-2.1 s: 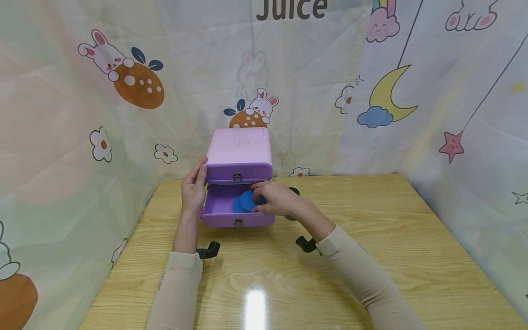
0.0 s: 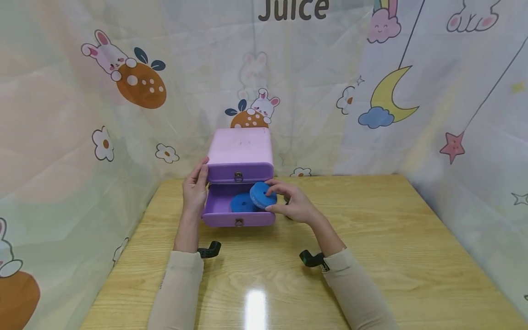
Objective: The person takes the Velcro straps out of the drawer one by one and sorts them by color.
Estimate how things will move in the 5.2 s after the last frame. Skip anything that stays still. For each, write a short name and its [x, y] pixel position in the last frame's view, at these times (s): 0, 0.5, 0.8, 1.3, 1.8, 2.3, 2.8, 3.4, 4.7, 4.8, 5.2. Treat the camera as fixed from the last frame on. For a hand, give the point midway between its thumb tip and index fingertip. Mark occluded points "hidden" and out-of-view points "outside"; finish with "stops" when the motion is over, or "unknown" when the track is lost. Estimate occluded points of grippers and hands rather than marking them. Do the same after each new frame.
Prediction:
smaller blue Velcro strap roll: [262, 194] [286, 187] [293, 187] [307, 190] [312, 193] stops
right hand: [270, 203] [291, 195] [297, 195] [309, 196] [314, 198] [313, 197] [303, 183] [287, 176] [255, 201] stops

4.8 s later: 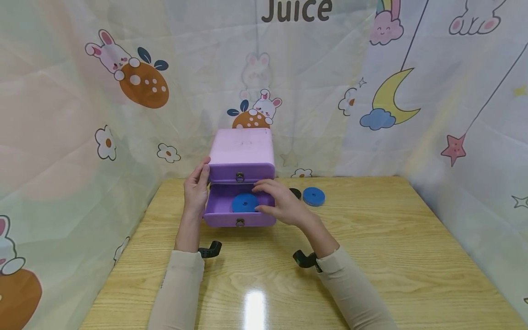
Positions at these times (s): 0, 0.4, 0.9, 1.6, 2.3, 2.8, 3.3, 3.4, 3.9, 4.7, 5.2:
larger blue Velcro strap roll: [245, 204] [245, 204] [245, 204] [245, 204] [245, 203] [243, 200] [254, 197] [256, 197] [274, 193] [298, 195] [304, 195]
right hand: [256, 201] [253, 202] [249, 204] [248, 208] [249, 208] [247, 204] [260, 203] [263, 203] [282, 199] [302, 201] [307, 202]

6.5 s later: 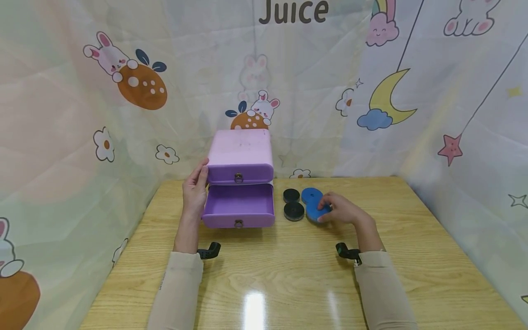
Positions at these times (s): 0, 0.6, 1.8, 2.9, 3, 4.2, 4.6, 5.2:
right hand: [321, 216] [320, 219] [297, 190] [251, 217] [250, 219] [239, 239] stops

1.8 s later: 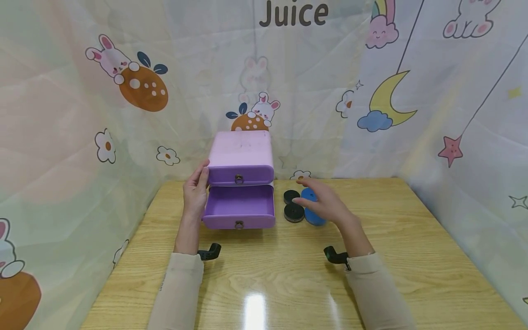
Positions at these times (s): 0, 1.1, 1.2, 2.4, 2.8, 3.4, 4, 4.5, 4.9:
purple plastic drawer: [239, 217] [239, 217] [239, 217] [239, 217] [239, 217] [239, 218] [239, 217] [240, 212] [240, 203]
right hand: [297, 191] [251, 218] [250, 220] [239, 240] [239, 240] [242, 238] [242, 234] [240, 223] [240, 214]

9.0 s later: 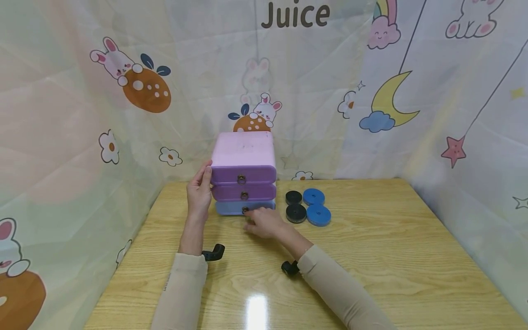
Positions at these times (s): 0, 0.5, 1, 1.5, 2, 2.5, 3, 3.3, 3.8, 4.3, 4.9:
light blue plastic drawer: [244, 208] [244, 208] [245, 209] [244, 214] [244, 219] [243, 227] [244, 231] stops
right hand: [245, 222] [246, 226] [246, 221] [248, 230] [251, 234] [251, 243] [250, 248] [248, 255] [243, 234] [256, 217] [262, 227]

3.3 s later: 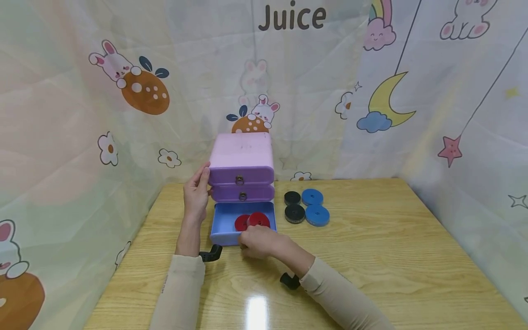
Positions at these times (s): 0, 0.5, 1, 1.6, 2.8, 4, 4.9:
red Velcro strap roll: [258, 220] [258, 220] [258, 220] [257, 221] [256, 220] [266, 211] [294, 198]
right hand: [247, 255] [241, 234] [255, 217] [261, 227] [260, 228] [273, 216] [296, 203]

